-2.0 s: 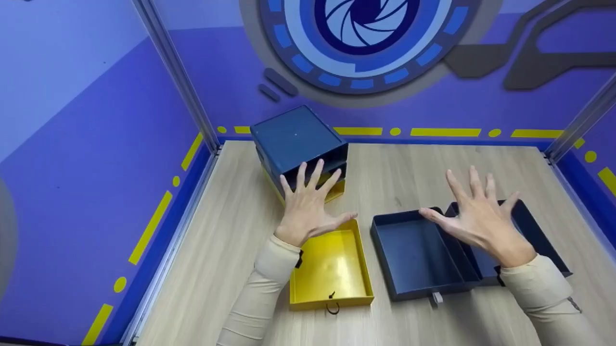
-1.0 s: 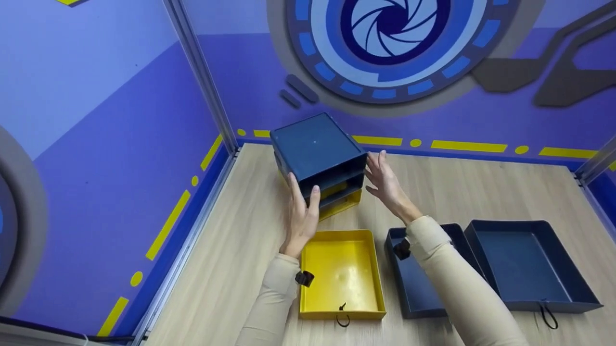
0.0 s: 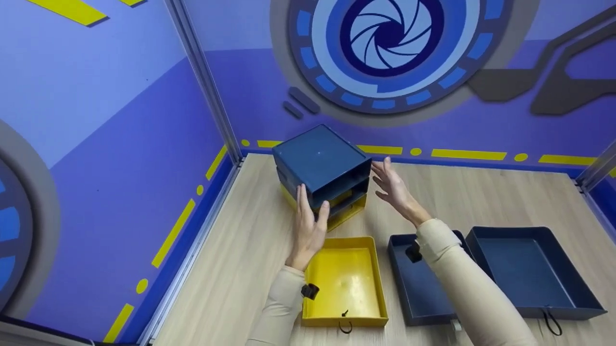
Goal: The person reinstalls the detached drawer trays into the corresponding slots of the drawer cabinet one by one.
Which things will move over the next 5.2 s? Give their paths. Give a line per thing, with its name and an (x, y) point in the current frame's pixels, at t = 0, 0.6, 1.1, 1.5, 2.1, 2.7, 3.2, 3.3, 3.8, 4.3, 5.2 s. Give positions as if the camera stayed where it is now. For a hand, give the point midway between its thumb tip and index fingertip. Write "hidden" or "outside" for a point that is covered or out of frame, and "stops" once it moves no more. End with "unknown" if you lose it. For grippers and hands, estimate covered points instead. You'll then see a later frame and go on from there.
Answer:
blue drawer with black loop: (532, 272) (532, 272) (532, 272) (532, 272) (532, 272) (523, 265) (530, 249) (526, 241) (450, 228) (402, 221) (357, 212)
left hand: (319, 195) (320, 185) (318, 184) (317, 186) (318, 186) (316, 186) stops
right hand: (381, 164) (405, 186) (433, 201) (479, 227) (538, 287) (538, 315) (556, 299) (553, 295) (483, 281) (435, 266) (393, 256)

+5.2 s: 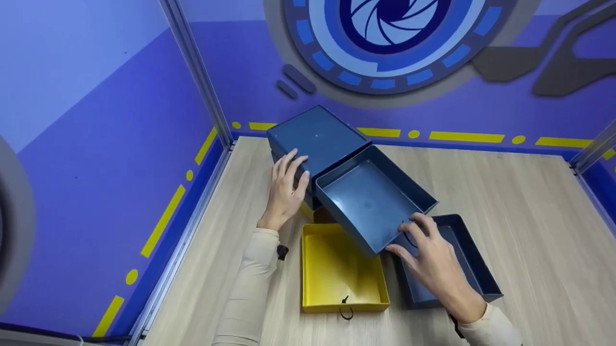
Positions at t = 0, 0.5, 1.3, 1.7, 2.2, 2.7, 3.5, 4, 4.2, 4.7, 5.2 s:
blue drawer with black loop: (373, 199) (366, 192) (366, 191) (364, 189) (361, 186) (360, 184) (358, 182) (356, 180) stops
right hand: (396, 241) (384, 230) (387, 228) (385, 224) (382, 221) (378, 217) (372, 210) (369, 206) (369, 204) (367, 201) (365, 199)

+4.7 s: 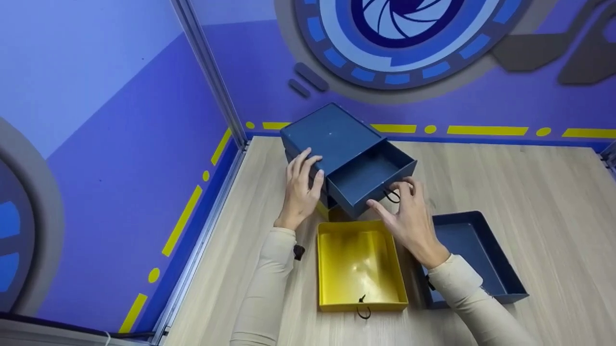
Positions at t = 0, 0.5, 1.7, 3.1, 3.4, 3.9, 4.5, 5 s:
blue drawer with black loop: (370, 177) (368, 175) (365, 173) (361, 170) (359, 169) (357, 166) stops
right hand: (383, 199) (380, 197) (374, 191) (365, 181) (364, 179) (360, 178) stops

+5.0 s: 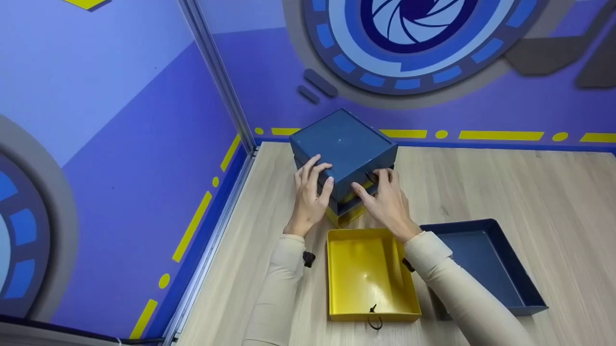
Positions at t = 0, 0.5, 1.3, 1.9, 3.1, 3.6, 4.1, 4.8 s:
blue drawer with white tab: (484, 264) (484, 264) (484, 264) (484, 264) (483, 269) (485, 262) (462, 237) (407, 224)
right hand: (366, 181) (371, 182) (401, 199) (447, 236) (478, 315) (483, 304) (469, 282) (420, 262)

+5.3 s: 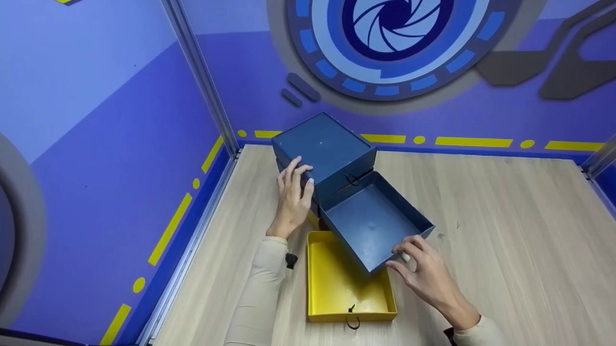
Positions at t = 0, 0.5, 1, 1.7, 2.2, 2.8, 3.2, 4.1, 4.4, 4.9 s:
blue drawer with white tab: (374, 222) (369, 217) (365, 213) (366, 212) (365, 210) (361, 208) (359, 205) (357, 203) stops
right hand: (393, 261) (385, 255) (384, 245) (387, 246) (385, 242) (380, 236) (375, 231) (371, 224) (371, 223) (367, 220)

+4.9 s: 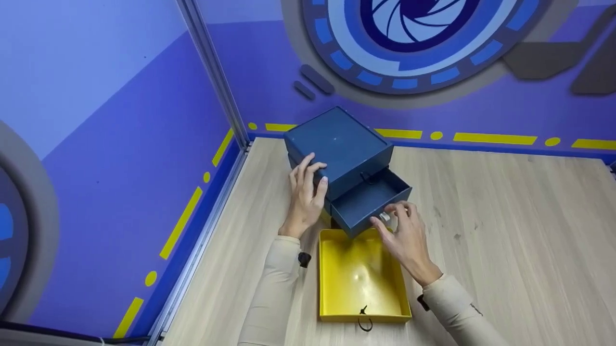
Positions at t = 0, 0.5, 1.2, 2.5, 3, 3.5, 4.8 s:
blue drawer with white tab: (369, 201) (367, 199) (365, 197) (362, 194) stops
right hand: (381, 219) (378, 214) (374, 208) (367, 203) (362, 201) (363, 203) (355, 304)

